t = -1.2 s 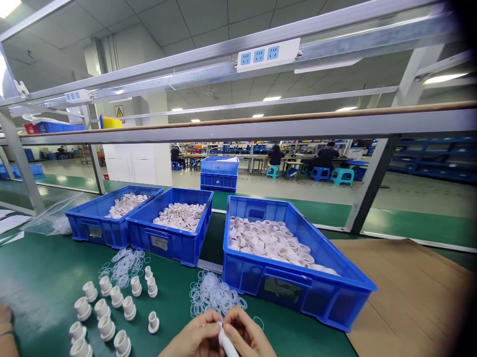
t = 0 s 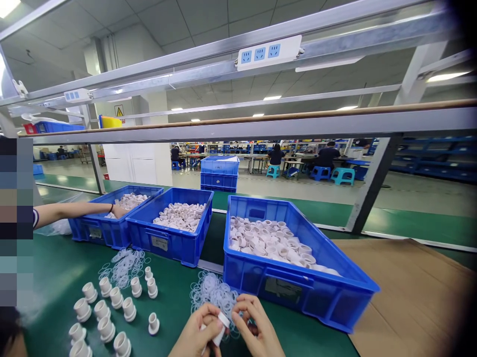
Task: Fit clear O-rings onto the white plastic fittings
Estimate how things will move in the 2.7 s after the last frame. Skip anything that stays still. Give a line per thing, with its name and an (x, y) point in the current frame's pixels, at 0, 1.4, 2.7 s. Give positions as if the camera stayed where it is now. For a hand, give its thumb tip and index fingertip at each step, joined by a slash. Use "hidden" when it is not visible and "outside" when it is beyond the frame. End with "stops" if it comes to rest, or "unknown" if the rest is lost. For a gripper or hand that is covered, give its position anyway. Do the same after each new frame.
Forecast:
white plastic fitting: (220, 328) (221, 332) (227, 335)
clear O-ring: (224, 318) (226, 323) (231, 325)
left hand: (222, 319)/(222, 320) (224, 323)/(221, 324) (220, 324)/(229, 348)
right hand: (233, 311)/(232, 318) (228, 324)/(230, 329) (233, 330)/(227, 329)

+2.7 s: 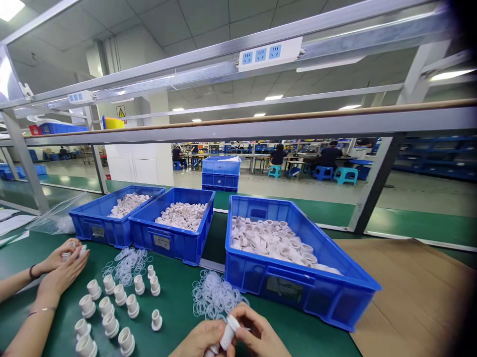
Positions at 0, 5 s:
white plastic fitting: (229, 332) (186, 312)
left hand: (222, 321)/(231, 345) (189, 312)/(198, 299)

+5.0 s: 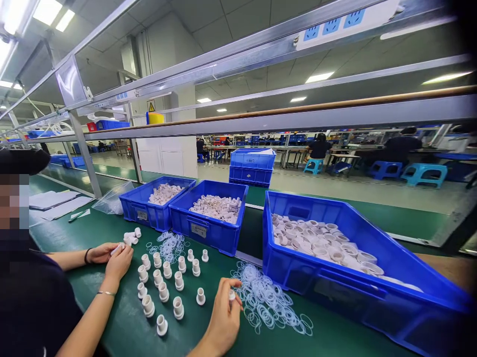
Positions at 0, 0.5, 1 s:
white plastic fitting: (232, 297) (239, 293) (255, 310)
left hand: (235, 297)/(242, 287) (249, 298)/(240, 291) (264, 313)/(258, 306)

